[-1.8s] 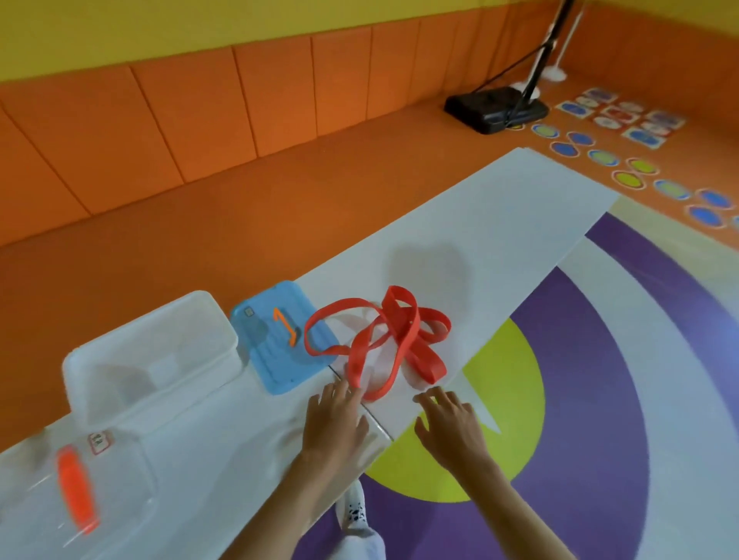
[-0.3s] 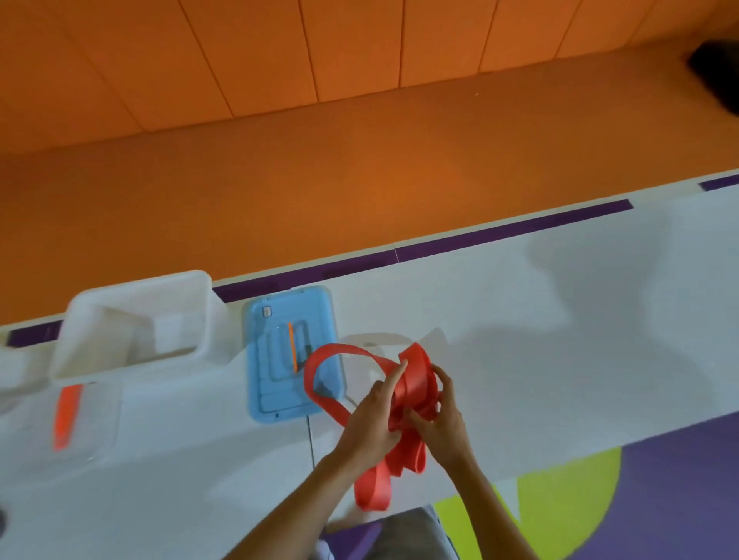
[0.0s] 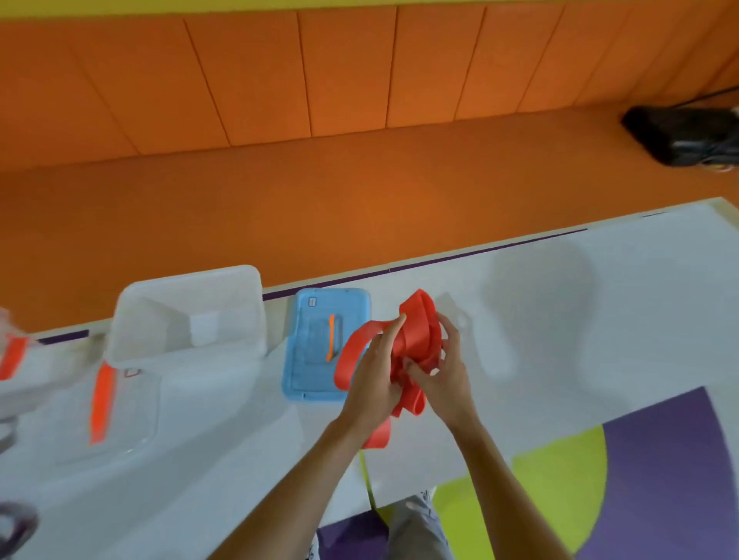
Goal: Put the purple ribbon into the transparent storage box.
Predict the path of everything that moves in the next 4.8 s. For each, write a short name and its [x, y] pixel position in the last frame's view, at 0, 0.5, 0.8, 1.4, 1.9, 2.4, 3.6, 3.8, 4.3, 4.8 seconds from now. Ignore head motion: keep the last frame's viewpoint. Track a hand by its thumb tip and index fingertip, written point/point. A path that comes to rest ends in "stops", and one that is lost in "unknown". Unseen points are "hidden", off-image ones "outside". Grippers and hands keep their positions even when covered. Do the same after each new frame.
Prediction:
red ribbon band: [410, 350] [259, 374] [199, 442] [160, 461] [120, 470] [33, 488] outside outside outside outside
left hand: [405, 370]/[404, 317] [282, 384]/[249, 318] [225, 452]/[182, 392] [169, 447]/[155, 424] [146, 421]/[160, 411] [86, 477]/[77, 394] outside outside outside outside
right hand: [407, 364]/[434, 316] [267, 379]/[295, 302] [206, 437]/[226, 369] [165, 509]/[191, 469] [112, 502]/[138, 463] [57, 436]/[72, 414] outside [4, 337]/[14, 324] [3, 362]/[28, 361] outside

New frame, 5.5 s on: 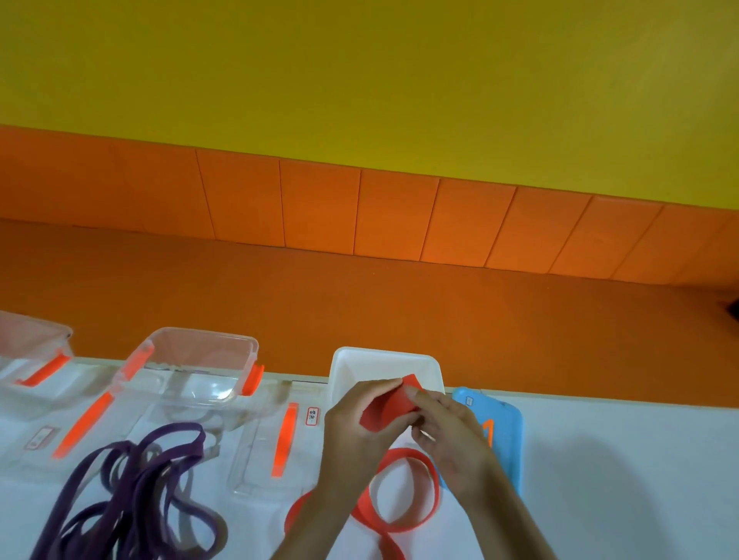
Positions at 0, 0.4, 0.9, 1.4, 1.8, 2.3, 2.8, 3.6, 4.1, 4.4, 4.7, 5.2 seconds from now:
red ribbon band: [388, 409] [369, 460] [373, 445] [380, 440] [388, 422] [392, 444] [386, 443] [371, 450] [368, 436] [397, 422] [386, 432] outside
left hand: [414, 411]/[402, 376] [398, 408]/[386, 380] [388, 383]/[387, 362] [388, 362]/[385, 363] [408, 358]/[397, 318] [425, 397]/[418, 361] [404, 373]/[405, 348] [395, 392]/[389, 364] [403, 384]/[395, 348] [422, 377]/[405, 342] [415, 383]/[401, 341] [432, 506]/[418, 446]
right hand: [405, 391]/[399, 395] [406, 391]/[397, 387] [414, 392]/[412, 373] [404, 387]/[413, 379] [421, 361]/[419, 356] [434, 369]/[424, 346] [440, 346]/[424, 340] [415, 386]/[411, 365] [418, 380]/[416, 348] [435, 363]/[434, 343] [430, 398]/[415, 380] [456, 502]/[444, 455]

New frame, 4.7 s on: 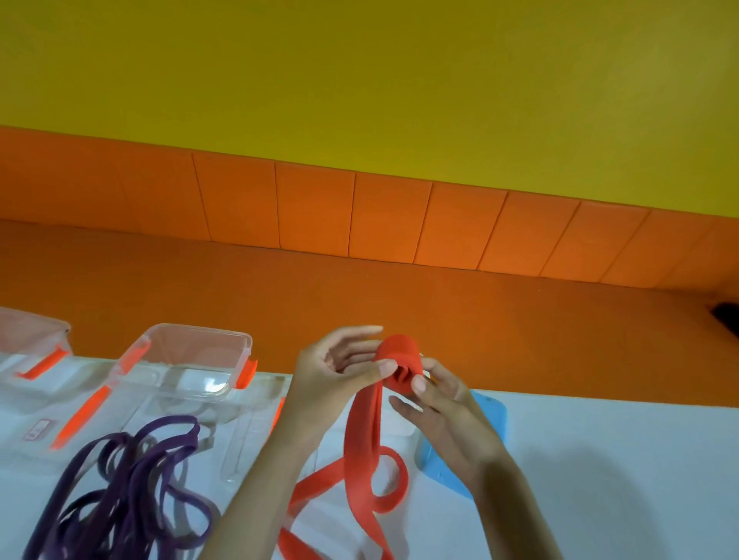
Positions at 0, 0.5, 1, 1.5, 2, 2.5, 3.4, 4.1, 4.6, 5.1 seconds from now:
red ribbon band: [367, 410] [389, 527] [364, 545] [306, 464] [325, 445] [365, 420] [408, 435] [434, 442] [438, 379] [437, 364]
left hand: [393, 364]/[382, 328] [406, 472]/[395, 421] [405, 481]/[380, 419] [338, 427]/[338, 394] [365, 413]/[364, 381] [392, 406]/[390, 378] [431, 404]/[422, 374] [458, 421]/[437, 387] [460, 358]/[443, 327] [458, 348]/[448, 316]
right hand: [408, 379]/[396, 365] [426, 466]/[419, 430] [416, 471]/[409, 436] [354, 407]/[359, 395] [366, 403]/[370, 384] [406, 399]/[406, 369] [444, 409]/[439, 384] [468, 409]/[458, 391] [469, 362]/[466, 337] [464, 360]/[453, 333]

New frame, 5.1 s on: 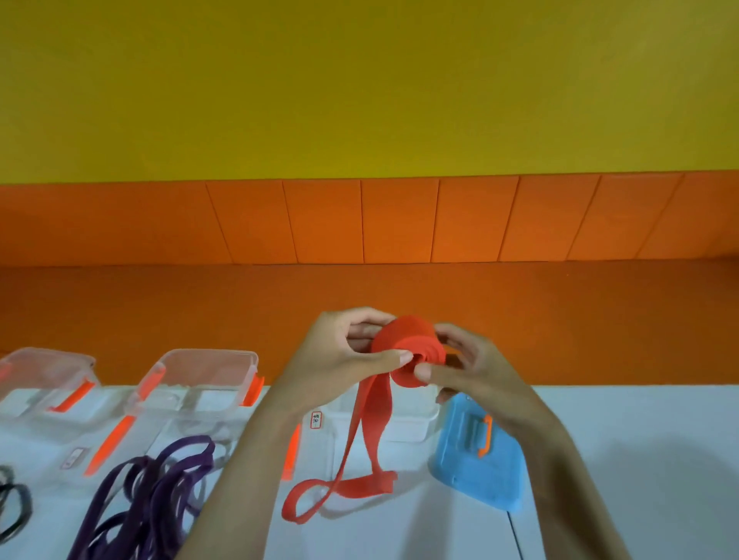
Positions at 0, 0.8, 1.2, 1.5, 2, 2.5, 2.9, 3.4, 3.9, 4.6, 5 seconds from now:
red ribbon band: [393, 369] [401, 343] [399, 356] [395, 369] [392, 396] [405, 385] [419, 379] [432, 357] [431, 356] [416, 417] [406, 426]
left hand: [411, 352]/[403, 319] [404, 338]/[394, 306] [402, 343]/[389, 313] [406, 349]/[390, 331] [406, 383]/[395, 351] [411, 364]/[402, 342] [417, 385]/[408, 350] [426, 356]/[421, 328] [424, 343]/[412, 314] [418, 416]/[406, 385] [409, 432]/[406, 399]
right hand: [415, 364]/[411, 336] [431, 327]/[426, 327] [417, 346]/[416, 326] [411, 368]/[408, 352] [406, 395]/[403, 357] [428, 374]/[416, 364] [439, 373]/[435, 340] [455, 343]/[453, 314] [460, 341]/[449, 330] [433, 418]/[436, 384] [401, 444]/[409, 406]

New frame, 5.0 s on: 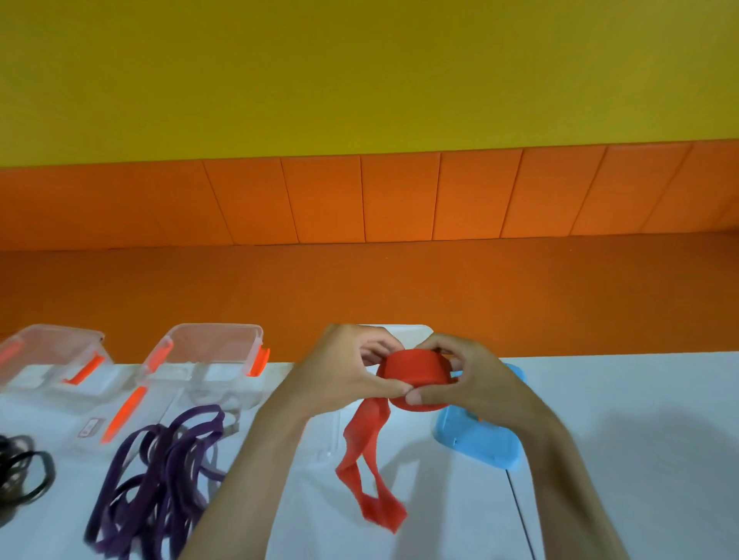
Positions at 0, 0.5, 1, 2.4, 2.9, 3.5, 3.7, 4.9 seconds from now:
red ribbon band: [409, 381] [409, 377] [408, 364] [451, 348] [453, 354] [415, 365] [413, 374] [407, 387]
left hand: [412, 386]/[409, 356] [402, 378]/[392, 341] [369, 495]/[370, 467] [321, 506]/[323, 492] [301, 467]/[292, 481] [338, 424]/[331, 417] [388, 368]/[385, 341] [398, 384]/[389, 346]
right hand: [404, 397]/[412, 362] [416, 365]/[414, 338] [419, 339]/[418, 326] [468, 322]/[468, 318] [465, 328]/[465, 319] [425, 364]/[423, 330] [415, 374]/[417, 341] [418, 379]/[420, 352]

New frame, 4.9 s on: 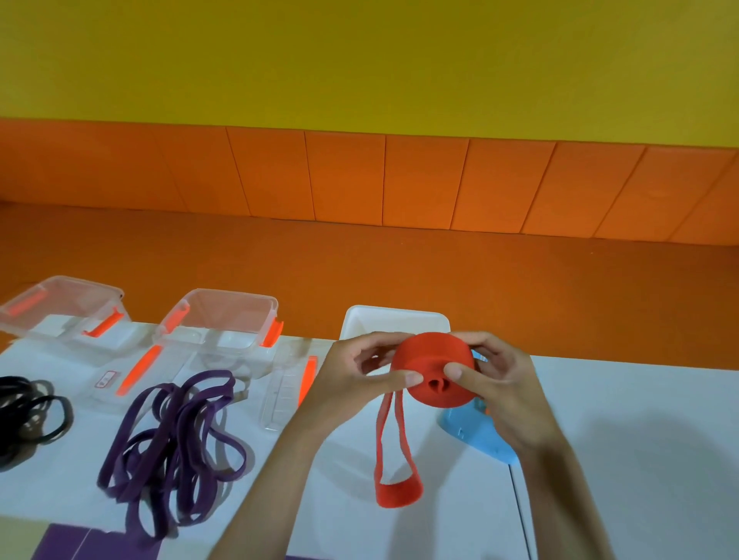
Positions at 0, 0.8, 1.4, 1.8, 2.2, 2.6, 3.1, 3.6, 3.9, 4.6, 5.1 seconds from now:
red ribbon band: [431, 373] [422, 379] [418, 373] [412, 366] [411, 362] [412, 377] [410, 377] [412, 391] stops
left hand: [423, 369]/[415, 330] [418, 375]/[409, 336] [409, 383]/[405, 339] [402, 380]/[400, 334] [399, 378]/[398, 342] [409, 394]/[404, 360] [402, 393]/[398, 356] [405, 403]/[405, 364] [402, 408]/[401, 370] [410, 404]/[403, 361] [404, 389]/[400, 343]
right hand: [445, 366]/[445, 339] [433, 392]/[437, 352] [425, 386]/[430, 342] [422, 379]/[424, 343] [422, 376]/[426, 337] [417, 395]/[418, 347] [417, 400]/[422, 355] [419, 411]/[421, 372] [415, 416]/[411, 362] [417, 404]/[418, 359] [431, 393]/[432, 359]

